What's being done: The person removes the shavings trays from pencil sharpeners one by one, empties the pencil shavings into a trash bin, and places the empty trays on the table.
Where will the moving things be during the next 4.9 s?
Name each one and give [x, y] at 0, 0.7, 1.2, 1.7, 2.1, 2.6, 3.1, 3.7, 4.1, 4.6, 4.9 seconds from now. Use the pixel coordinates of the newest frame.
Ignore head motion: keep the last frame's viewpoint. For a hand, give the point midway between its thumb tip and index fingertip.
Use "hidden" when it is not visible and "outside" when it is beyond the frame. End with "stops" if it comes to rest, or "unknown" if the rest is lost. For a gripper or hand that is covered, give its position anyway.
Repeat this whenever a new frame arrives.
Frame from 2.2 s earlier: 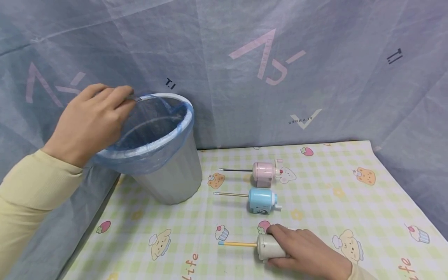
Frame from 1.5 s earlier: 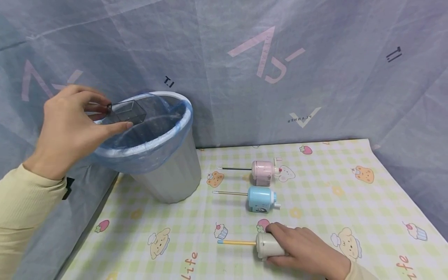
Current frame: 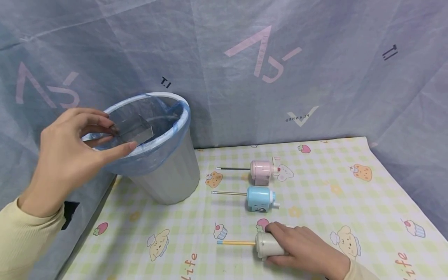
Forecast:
clear gray shavings tray: [134, 133] [148, 150] [163, 161] [174, 171] [184, 179] [194, 194] [201, 203] [206, 216] [207, 222] [209, 228] [213, 231]
left hand: [123, 139] [134, 161] [152, 171] [165, 180] [175, 187] [187, 200] [194, 209] [200, 221] [202, 228] [205, 232] [206, 235]

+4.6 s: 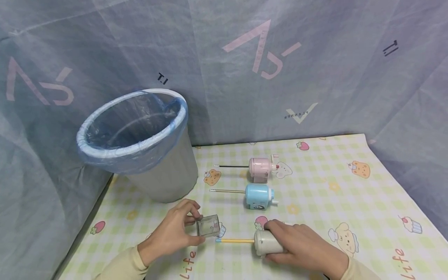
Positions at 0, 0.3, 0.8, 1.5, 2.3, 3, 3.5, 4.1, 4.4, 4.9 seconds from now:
clear gray shavings tray: [208, 226] [211, 230] [218, 238] [223, 242] [225, 245] stops
left hand: [203, 230] [205, 233] [211, 241] [218, 247] [220, 249] [220, 248] [210, 233] [213, 217] [213, 218] [220, 217]
right hand: [265, 246] [265, 246] [264, 246] [265, 246] [264, 246] [263, 244] [277, 207] [266, 190] [261, 194] [258, 198]

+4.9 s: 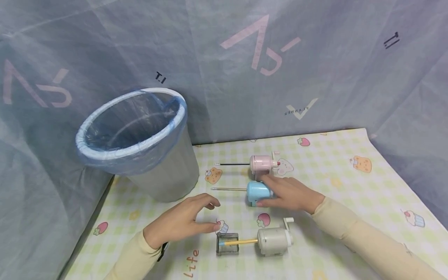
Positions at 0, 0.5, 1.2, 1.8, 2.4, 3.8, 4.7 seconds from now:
left hand: [222, 216] [225, 216] [227, 222] [228, 223] [233, 202] [253, 203] [256, 206]

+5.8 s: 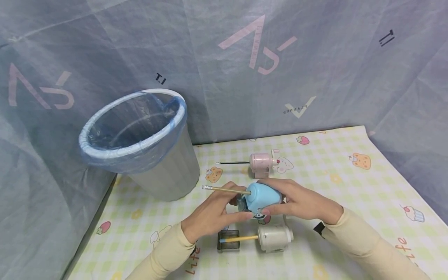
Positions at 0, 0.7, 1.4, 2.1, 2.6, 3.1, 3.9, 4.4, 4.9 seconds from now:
clear blue shavings tray: [243, 204] [242, 205] [243, 205] [243, 204] [236, 197] [231, 195] [218, 187] [212, 183] [209, 181]
left hand: [254, 205] [251, 205] [250, 207] [245, 205] [231, 197] [227, 196] [214, 189] [208, 187] [205, 184]
right hand: [258, 199] [258, 200] [260, 200] [263, 200] [264, 197] [267, 197] stops

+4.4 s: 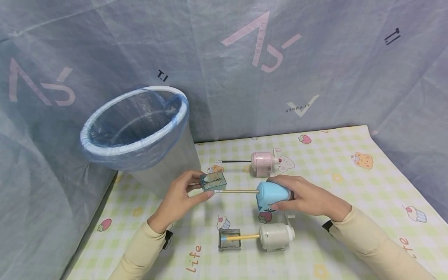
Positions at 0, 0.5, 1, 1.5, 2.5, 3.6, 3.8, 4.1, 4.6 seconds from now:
clear blue shavings tray: [214, 181] [210, 179] [210, 180] [211, 182] [211, 182] [202, 179] [200, 180] [196, 177] [192, 175]
left hand: [210, 185] [206, 183] [206, 184] [207, 185] [206, 185] [197, 184] [194, 184] [190, 182] [185, 180]

